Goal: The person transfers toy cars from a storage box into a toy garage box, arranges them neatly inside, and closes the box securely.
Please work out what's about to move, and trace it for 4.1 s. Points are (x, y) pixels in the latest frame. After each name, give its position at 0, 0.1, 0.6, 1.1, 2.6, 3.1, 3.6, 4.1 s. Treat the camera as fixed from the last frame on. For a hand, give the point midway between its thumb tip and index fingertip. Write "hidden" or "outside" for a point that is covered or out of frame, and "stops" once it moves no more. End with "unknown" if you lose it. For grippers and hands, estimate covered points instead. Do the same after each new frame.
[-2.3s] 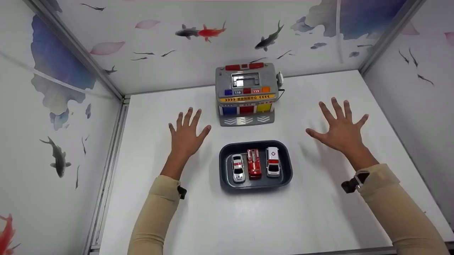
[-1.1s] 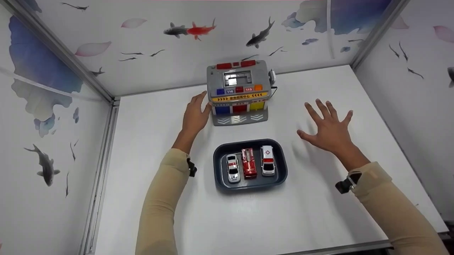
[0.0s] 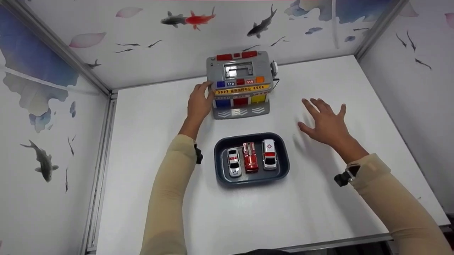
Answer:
right hand: (304, 113) (303, 112) (288, 102) (270, 94) (268, 91) stops

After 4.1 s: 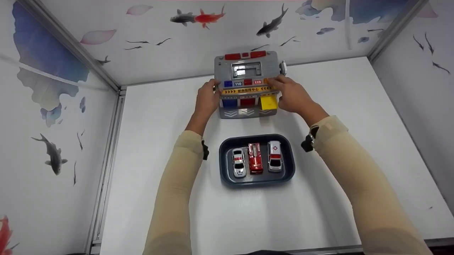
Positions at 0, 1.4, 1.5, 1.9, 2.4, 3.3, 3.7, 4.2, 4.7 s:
right hand: (278, 90) (278, 113) (278, 119) (275, 138) (273, 155) (273, 164) (272, 165) (272, 164) (272, 158)

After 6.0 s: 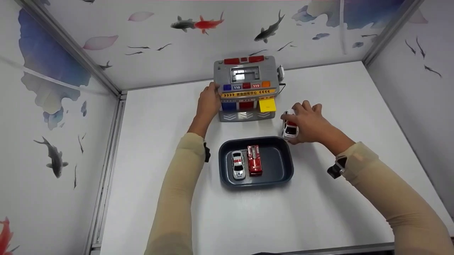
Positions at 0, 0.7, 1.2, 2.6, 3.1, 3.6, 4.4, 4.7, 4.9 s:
white toy ambulance: (289, 125) (284, 124) (277, 125) (267, 122) (267, 120) (266, 118) stops
right hand: (287, 131) (281, 130) (275, 130) (266, 127) (267, 127) (267, 126) (268, 123) stops

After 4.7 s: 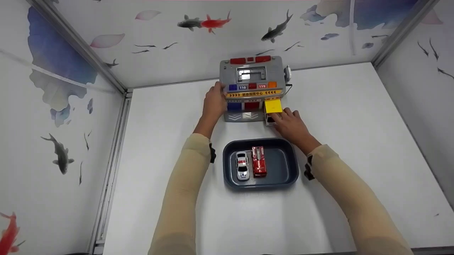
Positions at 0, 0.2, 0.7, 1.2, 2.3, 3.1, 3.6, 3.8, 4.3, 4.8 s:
right hand: (275, 122) (275, 122) (275, 120) (278, 120) (277, 118) (278, 113) (277, 115) (275, 117) (282, 121) (284, 109)

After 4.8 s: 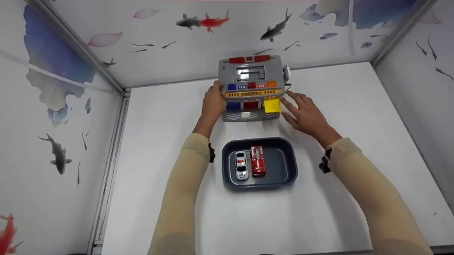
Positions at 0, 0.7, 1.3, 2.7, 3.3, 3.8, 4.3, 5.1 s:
right hand: (283, 108) (270, 101) (270, 100) (269, 96) stops

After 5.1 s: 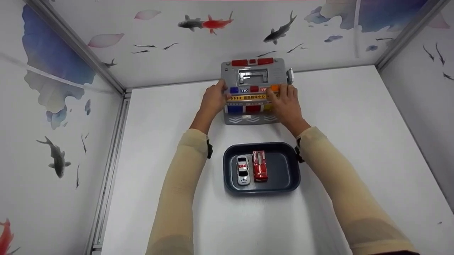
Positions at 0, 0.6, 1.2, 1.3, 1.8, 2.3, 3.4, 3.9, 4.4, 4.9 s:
right hand: (273, 99) (272, 101) (269, 104) (265, 104) (259, 104) (260, 106) (260, 111) (258, 128) (259, 148) (258, 160)

